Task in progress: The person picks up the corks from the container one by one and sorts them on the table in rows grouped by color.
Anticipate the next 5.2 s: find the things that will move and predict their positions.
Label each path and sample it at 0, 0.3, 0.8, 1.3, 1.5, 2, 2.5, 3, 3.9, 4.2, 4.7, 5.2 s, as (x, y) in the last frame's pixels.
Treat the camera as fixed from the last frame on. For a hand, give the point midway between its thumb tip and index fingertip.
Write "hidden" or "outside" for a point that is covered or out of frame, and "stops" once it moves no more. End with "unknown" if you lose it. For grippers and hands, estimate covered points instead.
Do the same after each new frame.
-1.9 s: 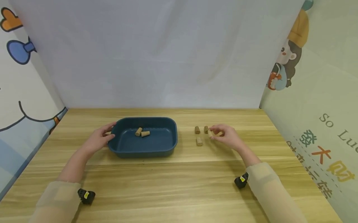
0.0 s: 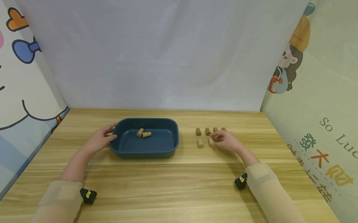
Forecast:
right hand: (207, 139) (207, 136) (204, 130) (190, 127) (183, 126) (166, 125) (153, 127) (147, 125) (146, 131) (146, 133) (148, 136) (149, 139)

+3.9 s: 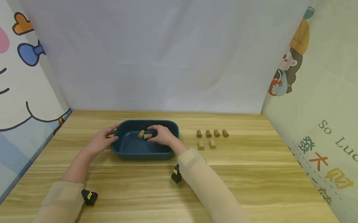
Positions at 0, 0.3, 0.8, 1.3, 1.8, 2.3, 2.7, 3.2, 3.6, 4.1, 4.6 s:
light tan cork: (148, 136) (148, 136) (148, 139) (148, 142) (147, 140) (147, 140) (151, 134) (158, 129) (164, 127) (171, 126) (179, 124)
right hand: (148, 133) (148, 134) (149, 137) (150, 141) (147, 139) (147, 138) (149, 133) (156, 128) (161, 127) (166, 125) (173, 124)

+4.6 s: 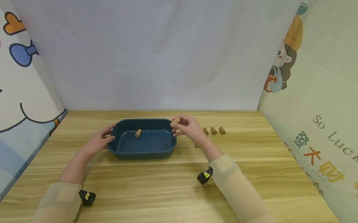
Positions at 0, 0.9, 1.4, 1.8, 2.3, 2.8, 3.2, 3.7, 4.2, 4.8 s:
light tan cork: (175, 122) (196, 117) (208, 122) (215, 125) (221, 133) (220, 137) (218, 141) stops
right hand: (170, 122) (192, 115) (203, 120) (210, 123) (215, 131) (215, 135) (213, 137) stops

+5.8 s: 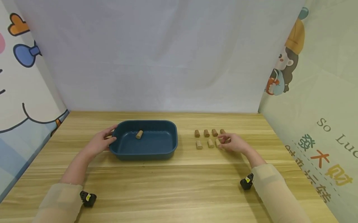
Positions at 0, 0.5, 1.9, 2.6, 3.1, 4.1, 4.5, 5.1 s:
right hand: (214, 140) (215, 135) (179, 122) (156, 123) (145, 124) (139, 132) (138, 134) (139, 138)

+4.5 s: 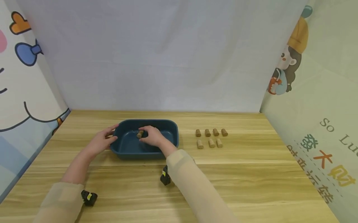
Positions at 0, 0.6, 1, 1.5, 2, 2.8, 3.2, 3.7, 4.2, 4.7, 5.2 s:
light tan cork: (140, 134) (138, 138) (139, 141) (140, 141) (139, 137) (151, 137) (162, 135) (177, 133) (196, 130) (212, 136) (223, 142)
left hand: (120, 129) (120, 129) (120, 129) (120, 129) (120, 129) (122, 137) stops
right hand: (139, 133) (139, 138) (139, 139) (140, 139) (140, 134) (150, 135) (159, 133) (174, 131) (193, 129) (207, 133) (219, 140)

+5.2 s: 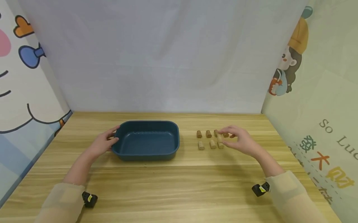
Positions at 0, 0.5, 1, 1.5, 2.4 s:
light tan cork: (220, 138) (229, 142) stops
right hand: (215, 136) (224, 138) stops

